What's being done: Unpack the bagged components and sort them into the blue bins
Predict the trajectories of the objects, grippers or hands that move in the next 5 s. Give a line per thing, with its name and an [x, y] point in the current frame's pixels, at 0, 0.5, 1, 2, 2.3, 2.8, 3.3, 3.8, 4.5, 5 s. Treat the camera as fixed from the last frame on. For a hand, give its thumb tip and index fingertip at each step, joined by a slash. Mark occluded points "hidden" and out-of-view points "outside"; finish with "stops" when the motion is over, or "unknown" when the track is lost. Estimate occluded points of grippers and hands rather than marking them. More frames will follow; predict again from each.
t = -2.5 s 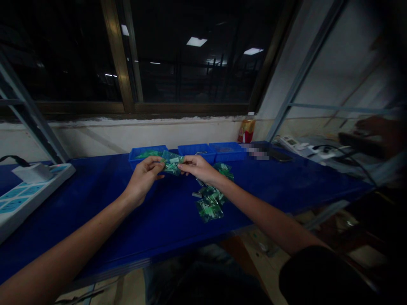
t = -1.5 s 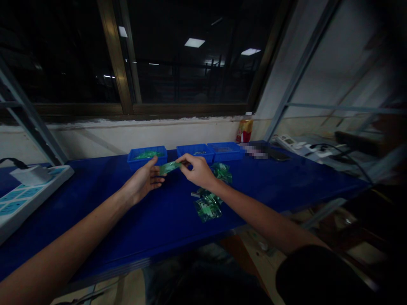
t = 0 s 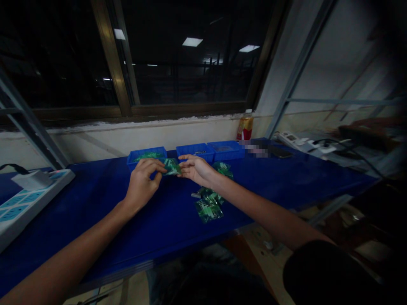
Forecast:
small bag of green components: [172, 167] [171, 164] [167, 166] [173, 166] [174, 166] [173, 167] [166, 161] [165, 164] [181, 172] [203, 161]
left hand: [161, 172]/[168, 173] [164, 166]/[168, 169] [164, 165]/[161, 164] [168, 172]/[166, 170] [167, 173]/[167, 172] [163, 170]/[169, 169] [157, 157]/[167, 168] [161, 167]/[158, 166] [177, 166]/[175, 168] [197, 165]/[199, 165]
right hand: [180, 163]/[180, 158] [177, 163]/[178, 159] [181, 163]/[177, 158] [179, 167]/[180, 156] [180, 166]/[179, 159] [180, 163]/[179, 155] [178, 163]/[175, 163] [176, 163]/[175, 160] [188, 166]/[184, 164] [210, 156]/[205, 153]

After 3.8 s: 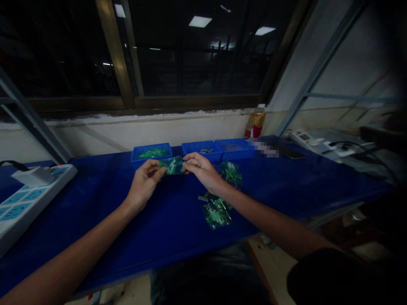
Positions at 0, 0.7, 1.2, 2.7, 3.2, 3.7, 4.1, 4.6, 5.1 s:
small bag of green components: [172, 166] [199, 163] [224, 155] [264, 174] [270, 168] [188, 149] [177, 154] [175, 158] [181, 159]
left hand: [167, 169]/[164, 167] [184, 168]/[182, 170] [206, 168]/[208, 168] [208, 174]/[214, 174] [202, 158]/[208, 167] [158, 145]/[155, 143] [151, 153]/[148, 149] [146, 154]/[145, 152] [151, 155]/[149, 155]
right hand: [183, 165]/[183, 161] [197, 170]/[192, 168] [221, 159]/[215, 154] [218, 160]/[218, 165] [227, 158]/[220, 158] [222, 165]/[214, 157] [220, 167]/[213, 162] [221, 164]/[216, 162] [219, 167]/[215, 166]

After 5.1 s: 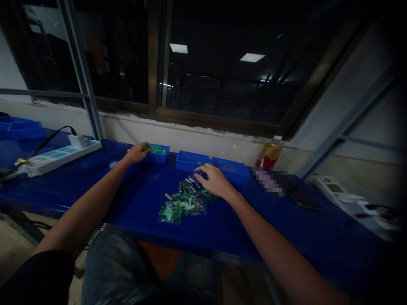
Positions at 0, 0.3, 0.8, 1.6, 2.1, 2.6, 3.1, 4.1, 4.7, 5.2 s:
small clear plastic bag: hidden hidden hidden [196, 169] [194, 161] stops
left hand: [150, 149]/[149, 149] [149, 150]/[148, 149] [151, 147]/[151, 146] [190, 173]/[191, 166] [190, 163]/[189, 167] [188, 166]/[189, 169] [188, 165]/[189, 167] [192, 164]/[190, 167] [191, 165]/[190, 169] [189, 167]/[189, 168]
right hand: [196, 174]/[194, 172] [195, 177]/[194, 174] [196, 179]/[193, 176] [201, 167]/[200, 169] [195, 169]/[195, 170] stops

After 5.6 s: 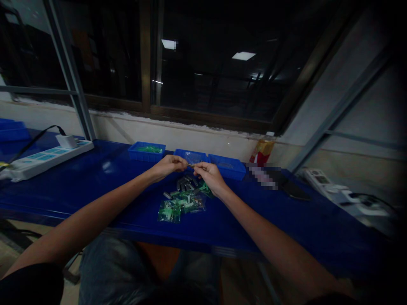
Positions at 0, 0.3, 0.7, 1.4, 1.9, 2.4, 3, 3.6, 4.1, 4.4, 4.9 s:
small clear plastic bag: [192, 160] [192, 160] [192, 159] [192, 158] [192, 159] [193, 159] [192, 160] [191, 161] [191, 164] [193, 166] [188, 171]

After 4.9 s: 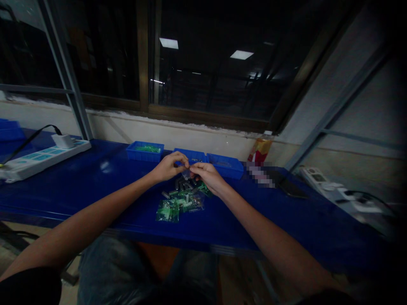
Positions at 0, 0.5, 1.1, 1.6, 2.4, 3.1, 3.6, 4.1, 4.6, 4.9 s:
small clear plastic bag: [187, 170] [188, 167] [188, 171] [188, 171] [187, 179] [187, 179] [186, 174] stops

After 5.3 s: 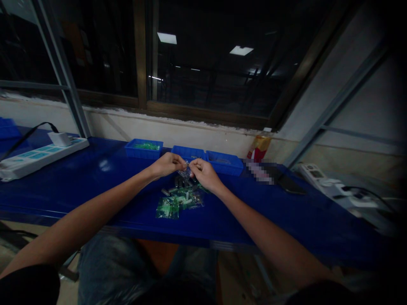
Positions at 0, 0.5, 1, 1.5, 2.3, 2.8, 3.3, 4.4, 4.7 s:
small clear plastic bag: [185, 172] [184, 172] [184, 171] [187, 166] [212, 154] [238, 152] [236, 155] [227, 162] hidden
left hand: [186, 167]/[186, 168] [185, 169]/[186, 169] [184, 168]/[184, 168] [183, 164]/[185, 165] [179, 166]/[180, 164] [182, 175]/[180, 172] [178, 175]/[172, 174] [175, 171]/[172, 171] [182, 168]/[181, 165]
right hand: [189, 164]/[189, 168] [188, 165]/[189, 168] [187, 167]/[188, 166] [188, 165]/[187, 167] [216, 149]/[214, 151] [243, 148]/[243, 149] [241, 151]/[241, 152] [230, 148]/[231, 149] [203, 156]/[202, 154]

